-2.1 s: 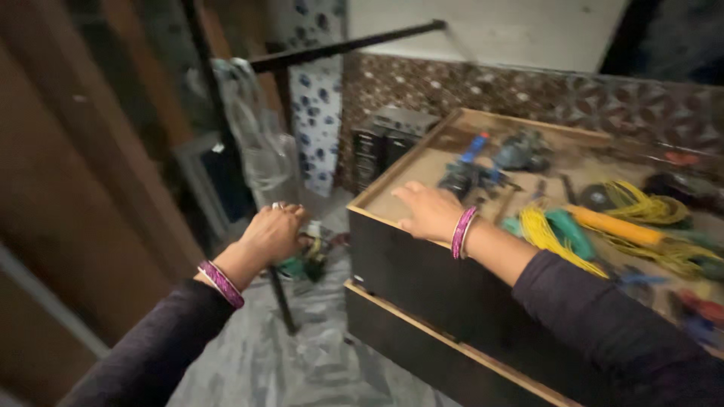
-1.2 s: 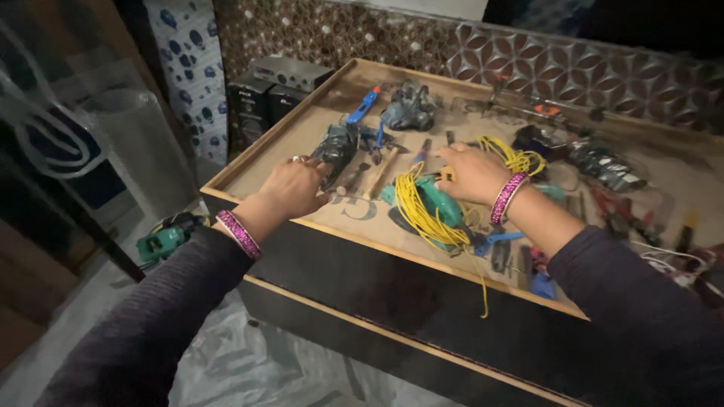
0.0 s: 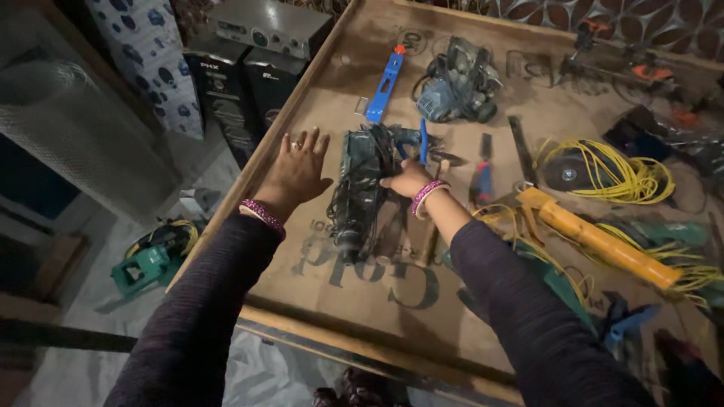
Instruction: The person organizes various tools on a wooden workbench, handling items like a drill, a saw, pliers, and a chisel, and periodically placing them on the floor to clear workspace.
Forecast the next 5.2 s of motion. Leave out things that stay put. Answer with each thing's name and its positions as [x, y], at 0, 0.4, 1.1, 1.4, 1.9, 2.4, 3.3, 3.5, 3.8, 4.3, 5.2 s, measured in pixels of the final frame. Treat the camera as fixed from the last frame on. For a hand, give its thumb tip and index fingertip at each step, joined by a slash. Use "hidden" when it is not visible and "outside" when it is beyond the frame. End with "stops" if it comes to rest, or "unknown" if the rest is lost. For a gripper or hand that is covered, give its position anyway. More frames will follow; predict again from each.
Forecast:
dark teal corded drill: [364, 181] [352, 180] [357, 174] [363, 183] [395, 160] [441, 114] [659, 30] [663, 17] [678, 41] [481, 147] outside
left hand: [330, 182]/[324, 134] [328, 182]/[320, 145] [342, 183]/[353, 181] [352, 179]/[327, 179] [365, 147]/[335, 170] [353, 73]/[301, 100] [387, 85]/[369, 103] [400, 127]/[369, 91] [382, 168]/[377, 115] [302, 207]/[289, 154] outside
right hand: [382, 183]/[405, 162] [360, 173]/[379, 178] [355, 179]/[353, 190] [356, 189]/[358, 192] [369, 165]/[366, 159] [366, 85]/[361, 81] [490, 10]/[422, 5] [485, 23]/[424, 12] outside/[410, 5] outside/[349, 40] outside

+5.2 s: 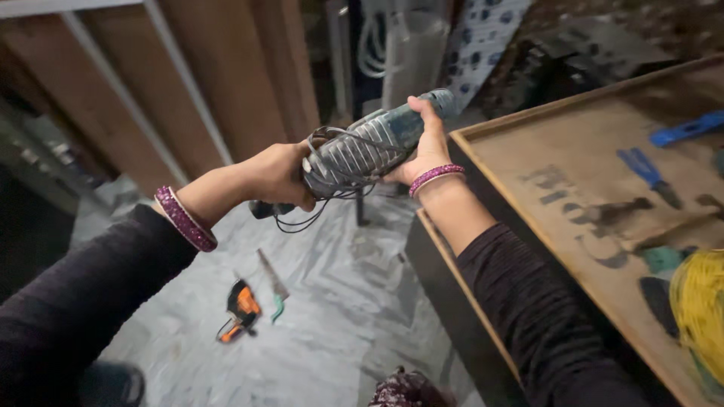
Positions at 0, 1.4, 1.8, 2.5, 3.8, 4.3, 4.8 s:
dark teal corded drill: [360, 153] [188, 230] [176, 242] [202, 289] [229, 316] [223, 316] [220, 313]
left hand: [309, 207]/[327, 156] [161, 277]/[156, 234] [159, 284]/[145, 249] [201, 321]/[190, 313] [240, 347]/[227, 345] [234, 346]/[220, 346] [229, 340]/[217, 340]
right hand: [414, 97]/[392, 113] [195, 182]/[190, 201] [179, 206]/[178, 219] [191, 269]/[197, 278] [212, 306]/[240, 294] [217, 303]/[234, 291] [238, 311]/[240, 302]

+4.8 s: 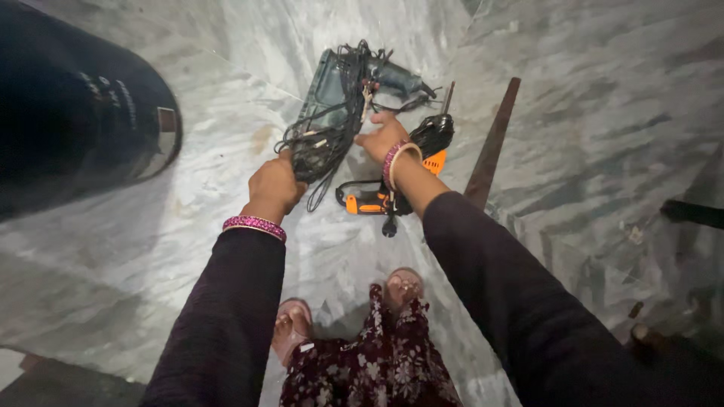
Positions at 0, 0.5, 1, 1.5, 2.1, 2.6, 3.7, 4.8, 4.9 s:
dark teal corded drill: [329, 113] [344, 160] [344, 160] [344, 160] hidden hidden hidden hidden hidden
left hand: [304, 186]/[288, 159] [345, 159]/[336, 156] [464, 204]/[466, 169] unknown
right hand: [358, 140]/[374, 121] [402, 133]/[401, 154] [641, 206]/[632, 174] unknown

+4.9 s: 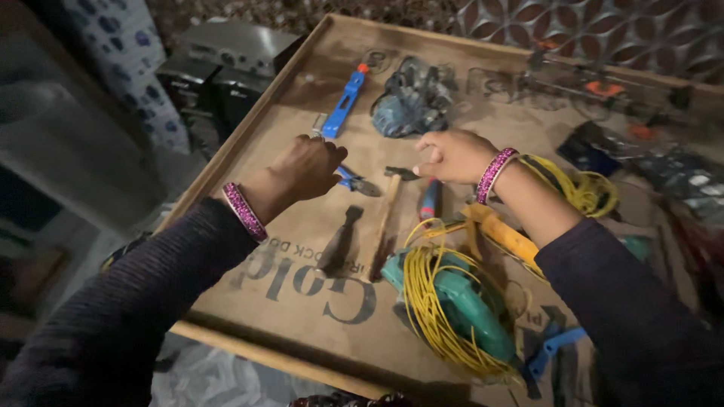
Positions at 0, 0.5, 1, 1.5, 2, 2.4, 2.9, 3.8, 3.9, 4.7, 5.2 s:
blue plastic tool with orange knob: [345, 103] [345, 103] [345, 103] [357, 111] [354, 110] [353, 129] [364, 133] [391, 113] [392, 110] [284, 142] outside
left hand: [334, 178]/[333, 165] [319, 161]/[319, 145] [334, 145]/[332, 128] [352, 136]/[338, 120] [346, 118]/[333, 102] [348, 147]/[334, 138] [357, 135]/[352, 136] [318, 123]/[308, 91] [318, 128]/[308, 108] [179, 189]/[184, 171] outside
right hand: [419, 173]/[421, 150] [386, 162]/[384, 147] [371, 149]/[373, 127] [374, 151]/[374, 136] [382, 156]/[374, 141] [364, 143]/[367, 131] [361, 133]/[357, 139] [456, 115]/[435, 92] [454, 107]/[434, 82] [361, 130]/[377, 110] [52, 275]/[34, 241]

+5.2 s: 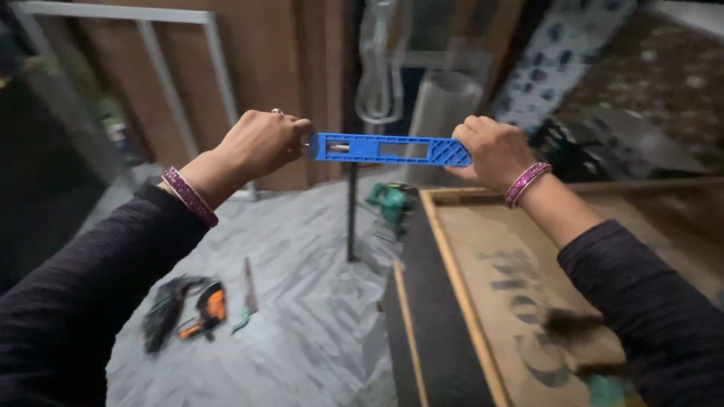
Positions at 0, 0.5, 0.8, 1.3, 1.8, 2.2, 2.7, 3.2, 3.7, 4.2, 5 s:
blue plastic tool with orange knob: [387, 149] [137, 160] [59, 187] [46, 208] [88, 224] [108, 230] [140, 236] [200, 262] [235, 281] [239, 286] [241, 287]
left hand: [299, 152]/[300, 138] [39, 174]/[35, 167] outside outside [25, 255]/[20, 244] [45, 249]/[49, 241] [84, 238]/[98, 230] [162, 278]/[162, 270] [194, 307]/[193, 293] [200, 314]/[197, 299] [194, 305]/[193, 290]
right hand: [448, 164]/[465, 145] [193, 172]/[196, 135] [125, 188]/[120, 160] [112, 198]/[99, 181] [147, 217]/[140, 204] [164, 231]/[157, 219] [190, 250]/[187, 237] [224, 281]/[228, 273] [241, 305]/[248, 299] [239, 309]/[248, 306] [232, 301]/[236, 290]

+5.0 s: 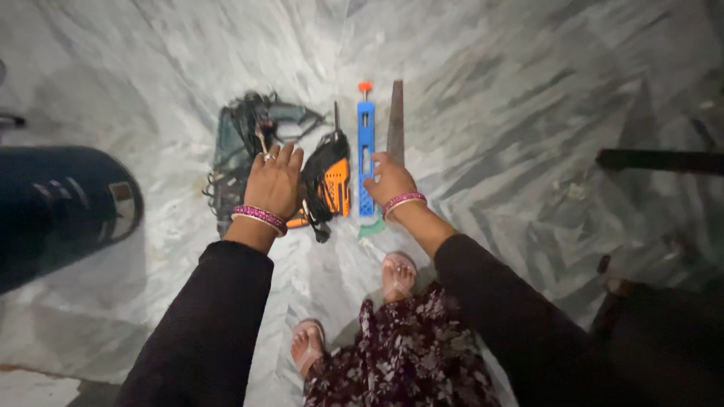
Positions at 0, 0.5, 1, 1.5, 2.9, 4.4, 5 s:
left hand: [301, 187]/[298, 150] [266, 128]/[255, 112] unknown
right hand: [366, 181]/[375, 155] [443, 128]/[455, 69] unknown

